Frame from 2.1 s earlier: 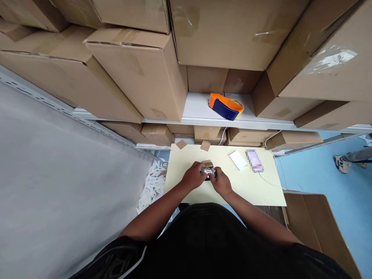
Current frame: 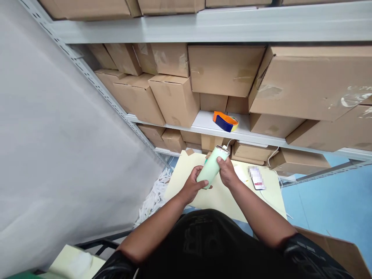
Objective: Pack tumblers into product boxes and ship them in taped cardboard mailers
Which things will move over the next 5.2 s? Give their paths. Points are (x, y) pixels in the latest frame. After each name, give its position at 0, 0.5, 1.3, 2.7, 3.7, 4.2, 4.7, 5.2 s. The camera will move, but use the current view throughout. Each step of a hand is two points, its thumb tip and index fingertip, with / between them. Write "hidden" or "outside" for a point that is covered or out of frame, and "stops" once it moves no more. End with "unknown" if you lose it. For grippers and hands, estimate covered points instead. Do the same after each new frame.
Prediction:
mint green tumbler: (212, 167) (193, 174) (192, 180) (231, 184) (218, 164) (210, 173) hidden hidden
green and white product box: (207, 160) (191, 168) (193, 168) (207, 171) (204, 176) (208, 177) stops
left hand: (206, 180)/(205, 169) (183, 183)/(190, 175) (186, 186)/(193, 178) (204, 162)/(201, 165) (202, 167)/(201, 170) (203, 172)/(202, 176) (204, 177)/(205, 176) (201, 176)/(206, 172)
right hand: (218, 157)/(214, 153) (196, 165)/(197, 159) (200, 170)/(207, 164) (235, 176)/(238, 172) (227, 162)/(232, 159) (206, 179)/(211, 170) (211, 184)/(215, 174) (210, 186)/(215, 171)

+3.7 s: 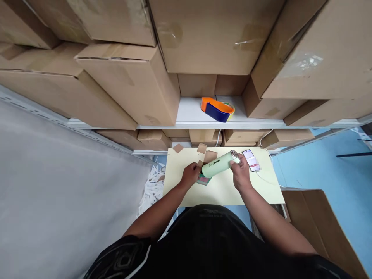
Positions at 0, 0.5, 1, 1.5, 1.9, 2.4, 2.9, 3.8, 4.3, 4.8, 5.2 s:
mint green tumbler: (219, 164) (210, 174) hidden hidden hidden hidden hidden hidden hidden hidden hidden
green and white product box: (204, 177) (209, 178) (210, 179) (209, 178) (209, 178) (209, 179) (209, 178) (208, 178) (210, 178) (206, 180) (189, 164)
left hand: (199, 168)/(199, 171) (202, 174)/(202, 178) (205, 180)/(206, 179) (201, 179)/(205, 174) (205, 185)/(207, 178) (205, 185)/(207, 178) (205, 185)/(207, 181) (204, 188)/(206, 185) (215, 185)/(211, 176) (209, 190)/(201, 173) (188, 171)/(185, 160)
right hand: (230, 161)/(234, 155) (208, 182)/(211, 170) (213, 184)/(215, 171) (213, 187)/(215, 170) (212, 187)/(213, 172) (213, 184)/(213, 173) (211, 185)/(210, 176) (210, 182)/(212, 176) (218, 185)/(217, 181) (210, 190)/(209, 176) (190, 174)/(192, 163)

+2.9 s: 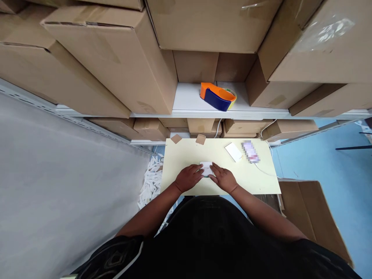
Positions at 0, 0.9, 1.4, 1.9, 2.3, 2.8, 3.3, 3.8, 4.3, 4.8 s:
green and white product box: (206, 169) (206, 169) (208, 169) (204, 170) (187, 155) (181, 147) stops
orange and blue tape dispenser: (218, 97) (218, 97) (218, 97) (218, 97) (218, 97) (218, 97) (221, 96) (226, 166) (229, 169) (229, 169)
left hand: (202, 176)/(205, 172) (201, 179)/(203, 176) (213, 176)/(208, 167) (207, 181)/(199, 164) (185, 162)/(183, 150) (174, 157)/(171, 148) (172, 170)/(173, 167) (178, 178)/(180, 178) (192, 193)/(193, 192) (194, 227)/(193, 222)
right hand: (209, 176)/(208, 167) (207, 173)/(210, 167) (216, 176)/(215, 172) (207, 180)/(207, 167) (188, 165)/(190, 153) (192, 147)/(193, 138) (222, 107)/(227, 104) (227, 174)/(229, 173) (235, 181)/(234, 173) (229, 189)/(226, 183)

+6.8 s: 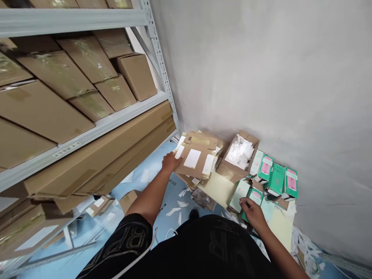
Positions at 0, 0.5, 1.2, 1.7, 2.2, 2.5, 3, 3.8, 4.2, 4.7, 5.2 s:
brown cardboard mailer with white labels: (194, 156) (193, 154) (207, 142) (312, 256) outside outside outside outside outside outside outside
left hand: (183, 158)/(175, 154) (180, 154)/(179, 150) (186, 146)/(186, 141) outside outside outside outside outside outside outside outside
right hand: (240, 201)/(239, 201) (227, 197)/(227, 200) (236, 214)/(234, 216) outside outside outside unknown

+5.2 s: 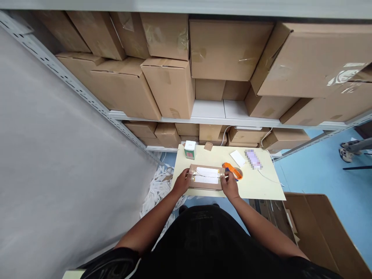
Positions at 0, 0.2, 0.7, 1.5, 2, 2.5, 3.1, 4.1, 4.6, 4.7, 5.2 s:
orange and blue tape dispenser: (233, 170) (233, 170) (233, 170) (231, 171) (232, 167) (207, 169) (212, 172) (212, 172) (212, 172) (211, 174) (241, 174)
left hand: (191, 172)/(190, 169) (191, 173)/(192, 170) (191, 172)/(192, 169) (193, 173)/(194, 167) (196, 177)/(199, 175) (190, 165)/(194, 170) (180, 173)/(182, 174) (202, 185)/(198, 168) stops
right hand: (222, 176)/(224, 175) (222, 176)/(224, 175) (222, 175)/(224, 174) (232, 178)/(232, 177) (236, 168)/(238, 174) (208, 165)/(215, 171) (212, 168)/(221, 172) (212, 169)/(219, 172) (223, 179)/(214, 165) (221, 179)/(216, 167) (244, 181)/(244, 170)

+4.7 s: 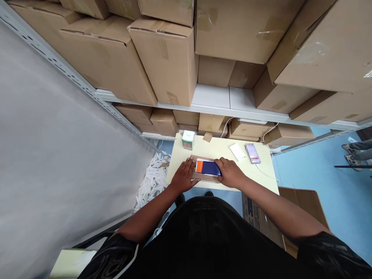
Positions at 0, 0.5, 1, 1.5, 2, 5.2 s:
orange and blue tape dispenser: (208, 167) (239, 170) (249, 175) (243, 179) (237, 179) (238, 177)
right hand: (218, 175)/(214, 162) (242, 178)/(243, 166) (252, 183)/(252, 172) (247, 184)/(247, 176) (238, 183)/(242, 180) (225, 174)/(225, 174)

